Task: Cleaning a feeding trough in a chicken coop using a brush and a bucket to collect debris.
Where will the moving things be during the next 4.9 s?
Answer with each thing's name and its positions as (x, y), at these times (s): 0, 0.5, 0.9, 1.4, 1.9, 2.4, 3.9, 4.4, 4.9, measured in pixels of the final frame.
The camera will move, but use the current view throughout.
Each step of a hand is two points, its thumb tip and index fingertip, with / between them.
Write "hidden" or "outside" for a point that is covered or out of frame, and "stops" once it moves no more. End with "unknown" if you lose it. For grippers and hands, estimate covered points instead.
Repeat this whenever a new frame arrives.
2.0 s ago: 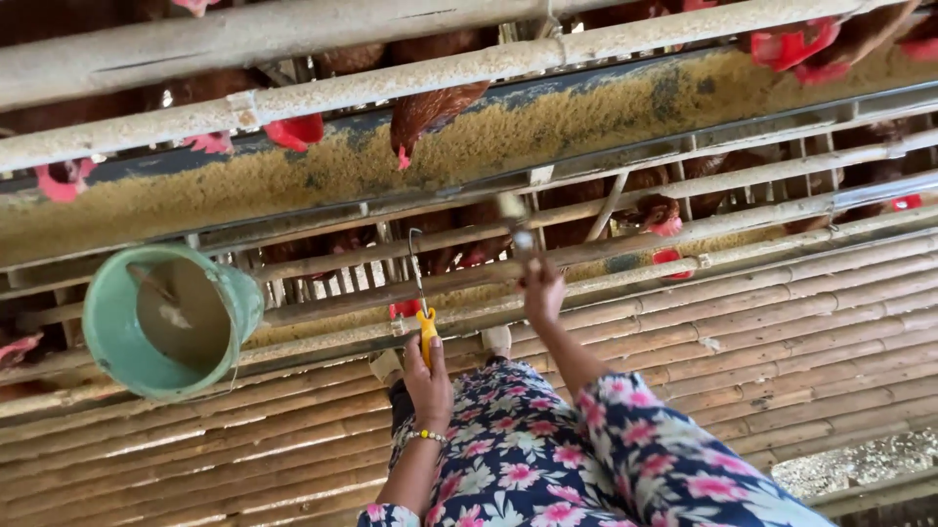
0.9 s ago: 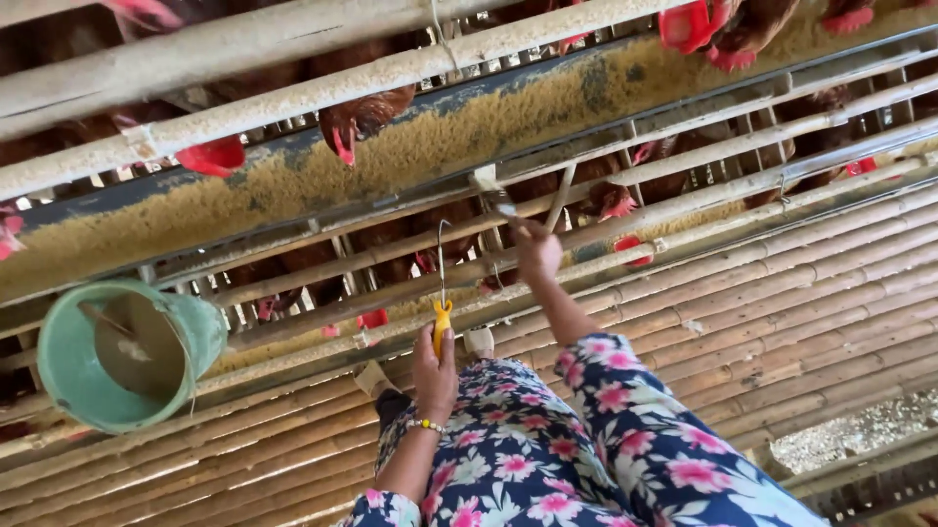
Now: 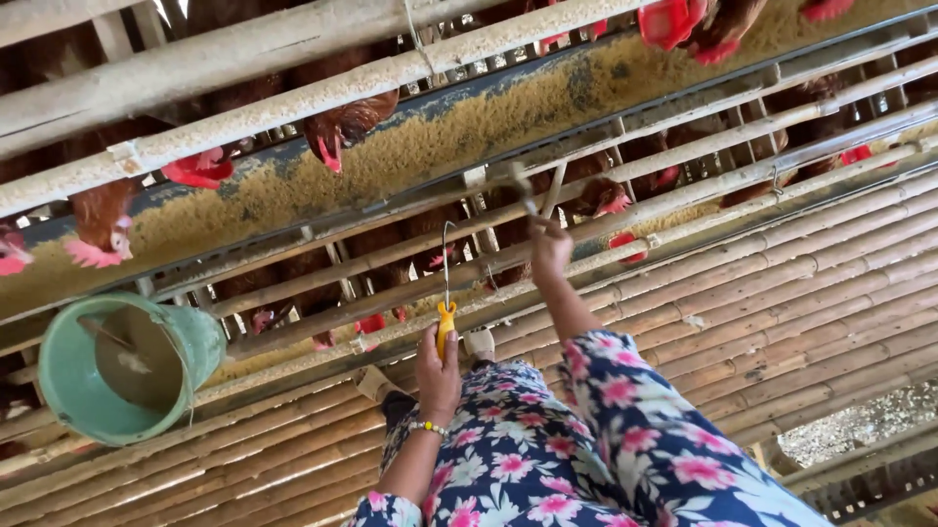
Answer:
paintbrush with pale bristles: (529, 203) (526, 218) (498, 227) (476, 225) (508, 210) (489, 219) (508, 238) (496, 236) (469, 236)
yellow-handled paint roller frame: (447, 307) (444, 314) (428, 316) (411, 324) (426, 323) (426, 324) (419, 325) (388, 339) (320, 353)
left hand: (456, 335)/(449, 326) (454, 338)/(447, 331) (439, 342)/(432, 335) (424, 351)/(418, 345) (439, 351)/(432, 345) (438, 353)/(429, 346) (426, 348)/(423, 343) (398, 361)/(395, 355) (327, 379)/(330, 371)
right hand: (529, 227)/(528, 224) (507, 228)/(514, 227) (490, 245)/(492, 238) (481, 241)/(487, 244) (506, 234)/(507, 225) (507, 236)/(507, 232) (504, 268)/(505, 271) (493, 264)/(495, 254) (464, 264)/(469, 256)

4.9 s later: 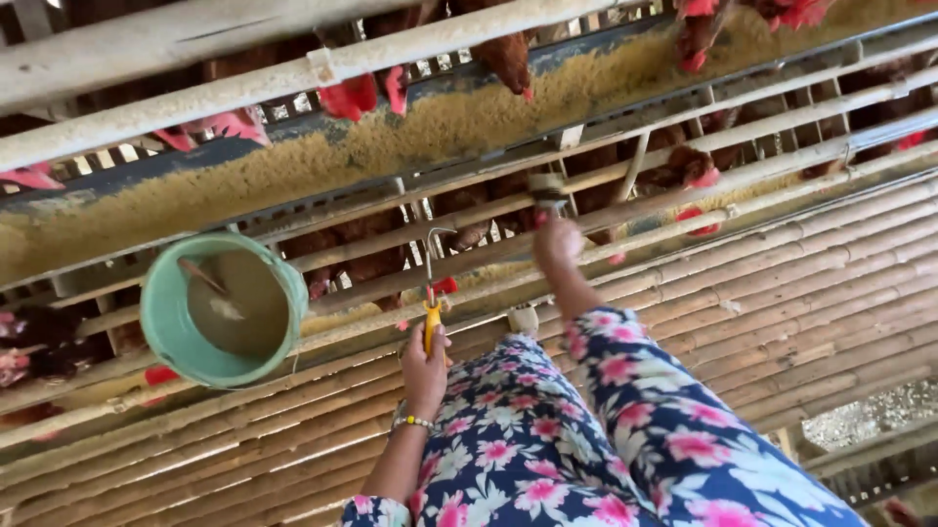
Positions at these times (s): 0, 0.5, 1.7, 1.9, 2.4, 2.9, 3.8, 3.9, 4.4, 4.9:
paintbrush with pale bristles: (550, 206) (539, 225) (379, 269) (453, 246) (435, 257) (426, 259) (359, 264) (335, 283) (362, 276) (420, 261)
yellow-handled paint roller frame: (432, 305) (393, 320) (349, 321) (333, 326) (311, 329) (296, 333) (263, 336) (265, 338) (265, 340) (256, 348)
left hand: (444, 329)/(439, 325) (396, 346)/(399, 340) (356, 345)/(360, 343) (338, 352)/(343, 347) (311, 356)/(318, 349) (294, 361)/(302, 353) (259, 367)/(268, 359) (260, 367)/(268, 357) (257, 369)/(267, 358) (247, 380)/(258, 368)
right hand: (544, 234)/(548, 227) (531, 249)/(531, 244) (398, 296)/(404, 295) (444, 282)/(445, 277) (424, 284)/(424, 275) (414, 293)/(421, 287) (372, 289)/(373, 293) (341, 304)/(345, 303) (357, 311)/(363, 314) (407, 289)/(415, 293)

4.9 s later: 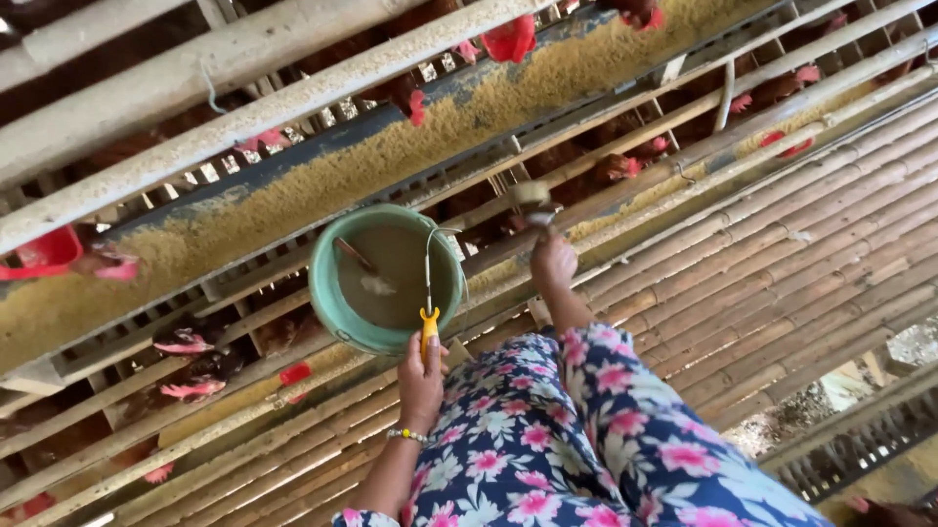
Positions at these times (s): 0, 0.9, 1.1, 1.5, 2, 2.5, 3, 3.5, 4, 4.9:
paintbrush with pale bristles: (539, 217) (487, 224) (458, 250) (473, 286) (464, 301) (478, 292) (507, 267) (554, 251) (654, 183) (520, 259)
yellow-handled paint roller frame: (429, 312) (424, 326) (425, 324) (427, 323) (428, 330) (435, 329) (451, 319) (508, 311) (543, 294) (457, 321)
left hand: (433, 340)/(431, 332) (432, 356)/(427, 347) (433, 353)/(428, 344) (432, 353)/(428, 346) (432, 359)/(429, 350) (441, 356)/(435, 346) (459, 348)/(453, 342) (516, 331)/(507, 328) (554, 317)/(546, 316) (468, 348)/(467, 345)
right hand: (532, 245)/(536, 250) (493, 258)/(489, 257) (472, 271)/(465, 266) (492, 312)/(479, 299) (482, 319)/(485, 325) (493, 311)/(486, 308) (520, 291)/(511, 279) (546, 255)/(546, 256) (656, 206)/(655, 202) (527, 285)/(530, 285)

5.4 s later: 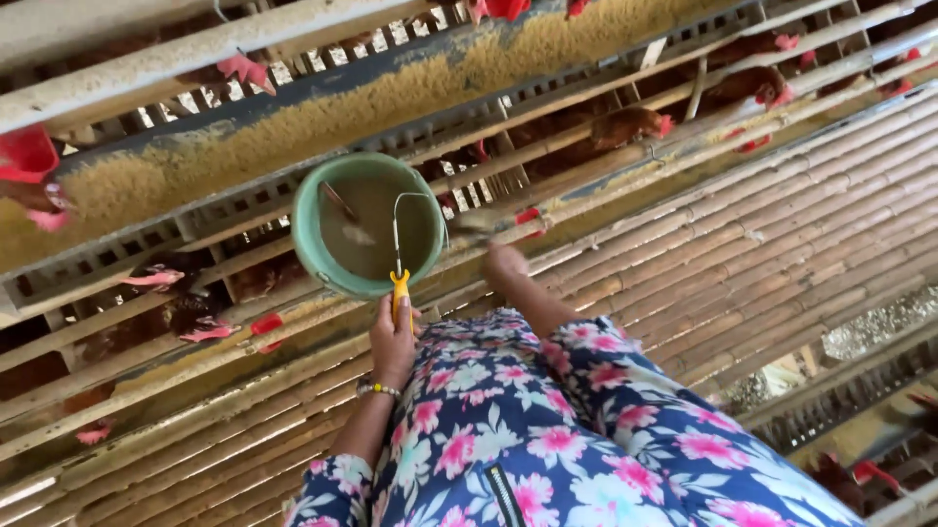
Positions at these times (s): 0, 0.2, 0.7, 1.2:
paintbrush with pale bristles: (478, 239) (465, 247) (410, 235) (418, 237)
yellow-handled paint roller frame: (400, 275) (385, 281) (357, 284) (361, 283)
left hand: (405, 301)/(405, 296) (391, 306)/(391, 300) (371, 303)/(363, 304) (373, 298)/(372, 308)
right hand: (489, 258)/(495, 268) (476, 267)/(479, 263) (437, 243)/(444, 247) (446, 243)/(429, 233)

